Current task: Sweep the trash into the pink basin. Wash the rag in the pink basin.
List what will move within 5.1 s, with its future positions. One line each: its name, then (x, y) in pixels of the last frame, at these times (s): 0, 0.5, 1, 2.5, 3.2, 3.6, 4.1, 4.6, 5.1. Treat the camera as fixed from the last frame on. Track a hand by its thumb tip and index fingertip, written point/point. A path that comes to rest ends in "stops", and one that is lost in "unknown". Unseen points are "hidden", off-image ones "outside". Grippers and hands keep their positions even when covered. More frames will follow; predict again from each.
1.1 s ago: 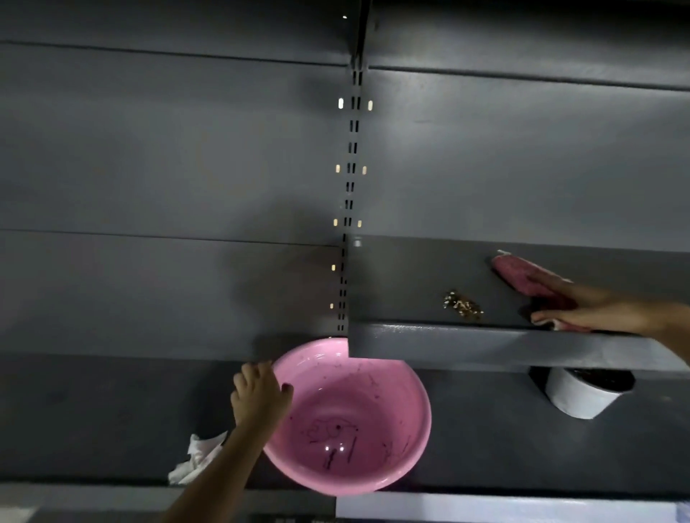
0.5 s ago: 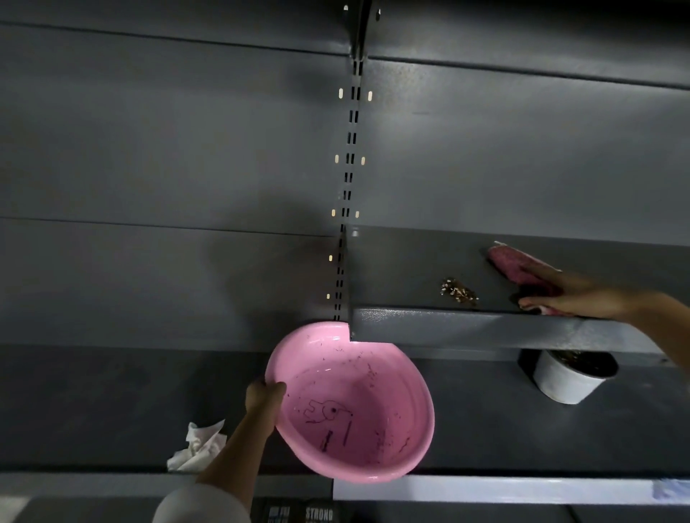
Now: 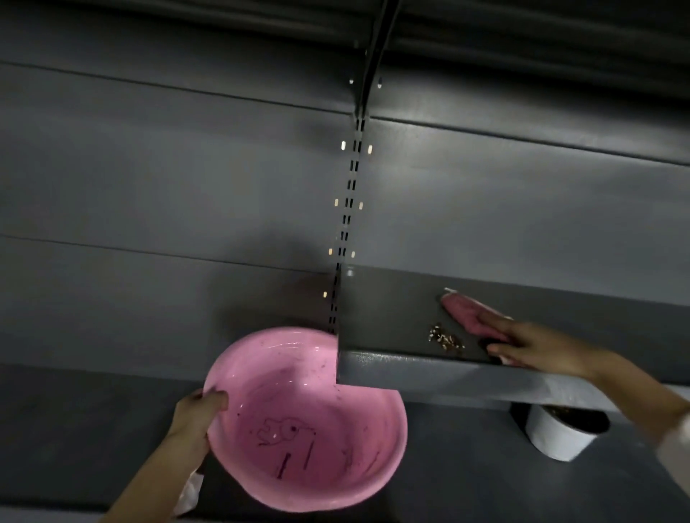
pink plastic basin: (304, 423) (340, 414) (338, 414) (345, 417) (339, 423) (344, 421) (304, 431) (266, 445) (266, 437)
pink rag: (474, 317) (375, 307) (424, 312) (342, 313) (503, 327) (360, 334) (268, 333) (249, 417) (258, 433)
small pile of dirt crumbs: (445, 340) (379, 335) (379, 332) (309, 424) (310, 428) (318, 431) (274, 444) (236, 462) (230, 451)
left hand: (224, 411)/(229, 402) (257, 386)/(262, 373) (252, 385)/(259, 374) (254, 383)/(261, 370) (254, 387)/(261, 378) (259, 390)/(268, 385) (221, 412)/(232, 404) (187, 448)/(188, 434) (189, 437)/(193, 426)
right hand: (482, 347)/(471, 309) (386, 326)/(375, 306) (430, 331)/(424, 312) (374, 329)/(347, 310) (520, 330)/(492, 317) (406, 343)/(373, 333) (297, 323)/(265, 310) (254, 393)/(242, 390) (265, 415)/(257, 400)

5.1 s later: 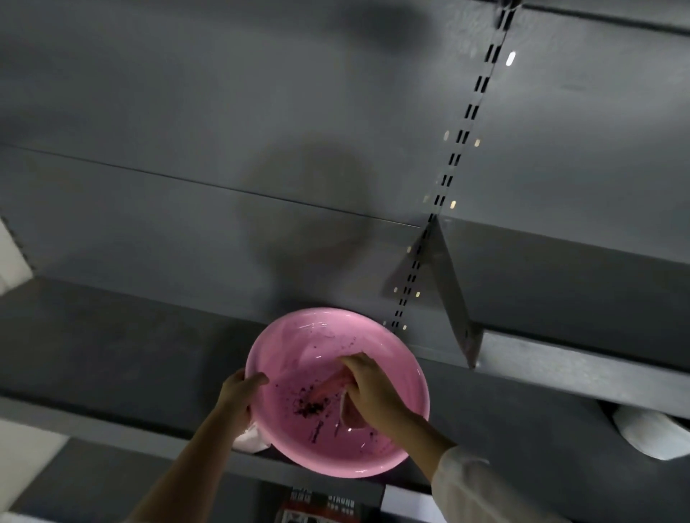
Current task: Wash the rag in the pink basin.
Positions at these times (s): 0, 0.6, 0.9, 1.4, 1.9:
pink rag: (337, 393) (340, 377) (345, 374) (334, 412) (341, 423)
small pile of dirt crumbs: (309, 407) (313, 390) (315, 381) (315, 381) hidden
left hand: (265, 384)/(268, 373) (339, 391)/(337, 374) (328, 354)/(336, 351) (308, 415)/(317, 404) (304, 413)/(313, 380)
right hand: (345, 376)/(335, 357) (341, 360)/(337, 354) (355, 380)/(347, 356) (367, 402)/(360, 398) (379, 406)/(364, 390)

